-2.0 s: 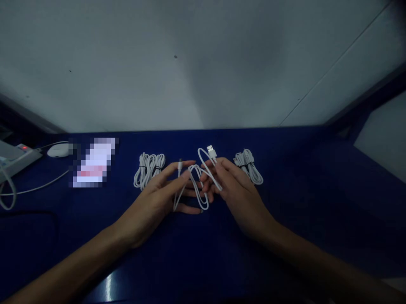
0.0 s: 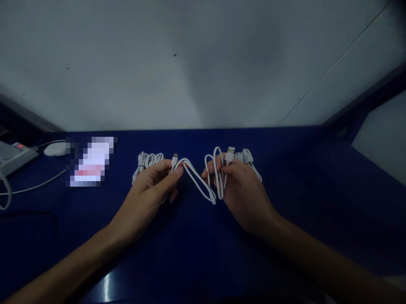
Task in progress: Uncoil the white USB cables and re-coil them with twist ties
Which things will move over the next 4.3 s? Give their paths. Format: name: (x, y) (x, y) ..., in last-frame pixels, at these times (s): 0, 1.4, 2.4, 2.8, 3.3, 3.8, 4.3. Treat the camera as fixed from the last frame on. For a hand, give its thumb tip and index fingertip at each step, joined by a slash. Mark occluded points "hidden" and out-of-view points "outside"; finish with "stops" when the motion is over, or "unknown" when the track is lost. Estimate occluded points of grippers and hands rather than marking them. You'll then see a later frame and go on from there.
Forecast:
white USB cable: (204, 176) (196, 175) (196, 176) stops
left hand: (187, 166)/(188, 179) (175, 156)/(186, 163) (173, 156)/(187, 166) (172, 157)/(185, 164) (174, 159)/(188, 170) (200, 184)/(190, 175) (197, 182)/(188, 174)
right hand: (215, 168)/(214, 170) (217, 160)/(209, 158) (218, 155)/(207, 154) (211, 160)/(194, 165) (211, 162)/(195, 164) (214, 165)/(200, 165) (215, 166)/(200, 167)

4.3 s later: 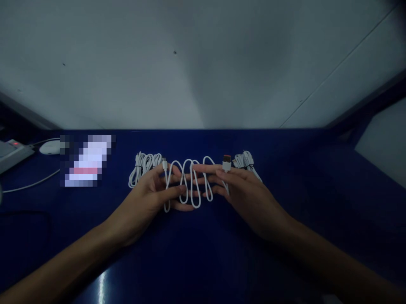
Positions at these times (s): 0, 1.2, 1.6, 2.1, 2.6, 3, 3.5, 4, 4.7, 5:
white USB cable: (194, 182) (195, 184) (195, 184) (195, 184) (197, 186) (197, 186) (199, 187) (200, 188) (200, 188) (208, 195)
left hand: (194, 186)/(185, 177) (195, 187)/(190, 178) (194, 189)/(191, 178) (187, 174)/(193, 175) (183, 168)/(196, 180) (184, 171)/(198, 181) (183, 169)/(196, 185) (182, 164)/(191, 183) (185, 169)/(190, 169) (199, 186)/(199, 183)
right hand: (214, 169)/(198, 171) (214, 167)/(197, 171) (215, 169)/(199, 178) (215, 166)/(198, 175) (215, 164)/(205, 184) (214, 167)/(202, 183) (214, 168)/(197, 182) (215, 172)/(192, 173) (215, 167)/(195, 170) (212, 170)/(196, 182)

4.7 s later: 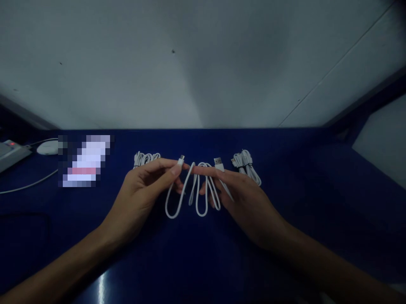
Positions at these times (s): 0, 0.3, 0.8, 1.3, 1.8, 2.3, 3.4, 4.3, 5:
white USB cable: (198, 187) (206, 194) (205, 196) (205, 197) (206, 199) (207, 200) (207, 197) (207, 200) (207, 201)
left hand: (184, 168)/(188, 168) (198, 186)/(198, 182) (198, 181)/(196, 181) (198, 180)/(195, 181) (199, 187)/(198, 182) (201, 192)/(200, 191) (200, 182)/(208, 183) (200, 181)/(206, 182) (202, 184)/(207, 195)
right hand: (213, 167)/(193, 169) (210, 169)/(195, 181) (211, 171)/(205, 193) (213, 168)/(208, 197) (201, 179)/(204, 206) (204, 179)/(216, 213) (208, 178)/(215, 209) (205, 177)/(213, 211) (203, 183)/(204, 216)

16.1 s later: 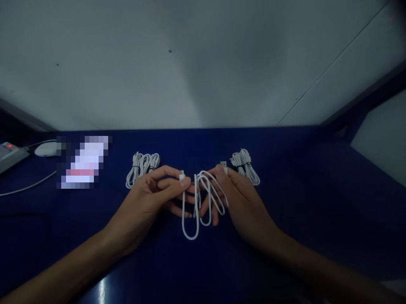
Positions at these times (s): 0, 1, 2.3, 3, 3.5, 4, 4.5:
white USB cable: (200, 200) (202, 197) (202, 208) stops
left hand: (193, 179)/(188, 182) (194, 176)/(200, 178) (200, 190)/(209, 191) (193, 189)/(205, 186) (194, 189)/(205, 187) stops
right hand: (212, 163)/(197, 182) (209, 172)/(214, 200) (199, 188)/(195, 227) (198, 187)/(204, 228) (199, 187)/(204, 228) (199, 185)/(205, 227) (200, 183)/(206, 227)

